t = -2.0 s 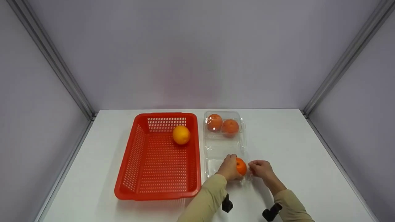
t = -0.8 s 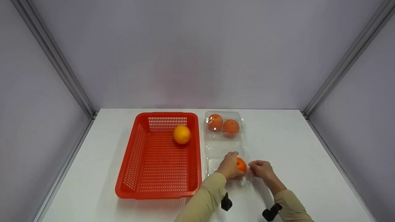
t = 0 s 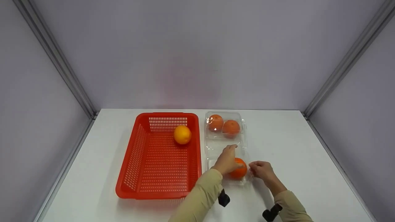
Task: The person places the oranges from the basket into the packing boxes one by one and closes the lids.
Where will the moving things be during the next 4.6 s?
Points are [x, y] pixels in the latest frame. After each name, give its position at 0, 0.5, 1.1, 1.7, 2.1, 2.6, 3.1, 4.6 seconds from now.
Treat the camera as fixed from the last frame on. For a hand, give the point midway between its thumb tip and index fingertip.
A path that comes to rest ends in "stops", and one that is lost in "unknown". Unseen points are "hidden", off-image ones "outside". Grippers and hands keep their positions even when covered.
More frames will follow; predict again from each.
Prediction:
left hand: [240, 154] [237, 151] [234, 145] [229, 142] [224, 140] [216, 136] [209, 133] [187, 130]

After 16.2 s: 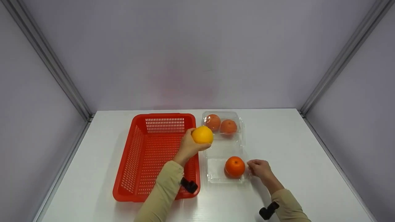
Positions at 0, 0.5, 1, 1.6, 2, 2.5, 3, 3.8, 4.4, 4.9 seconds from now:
yellow orange: hidden [205, 138] [209, 141] [212, 143] [213, 145] [215, 148] [215, 149] [217, 151] [219, 153] [221, 156]

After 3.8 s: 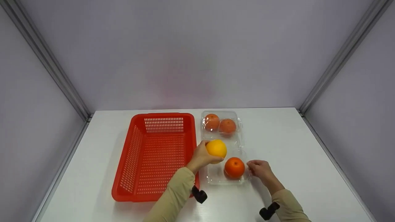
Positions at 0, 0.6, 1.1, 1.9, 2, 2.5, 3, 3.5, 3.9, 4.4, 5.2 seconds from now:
yellow orange: [216, 150] [218, 152] [220, 155] [219, 155] [219, 156] [220, 158] [220, 160] [218, 162] stops
left hand: [218, 148] [219, 151] [222, 155] [221, 156] [221, 156] [222, 158] [221, 158] [220, 159] [220, 159] [222, 156] [216, 139]

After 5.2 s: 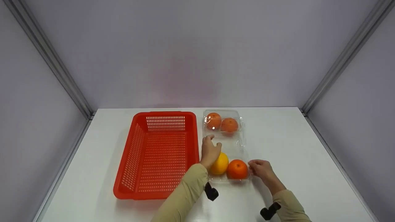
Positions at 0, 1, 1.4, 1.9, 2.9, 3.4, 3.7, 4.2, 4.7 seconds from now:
left hand: [217, 138] [212, 135] [212, 135] [211, 136] [211, 136] [211, 135] [212, 135] [213, 134] [213, 131]

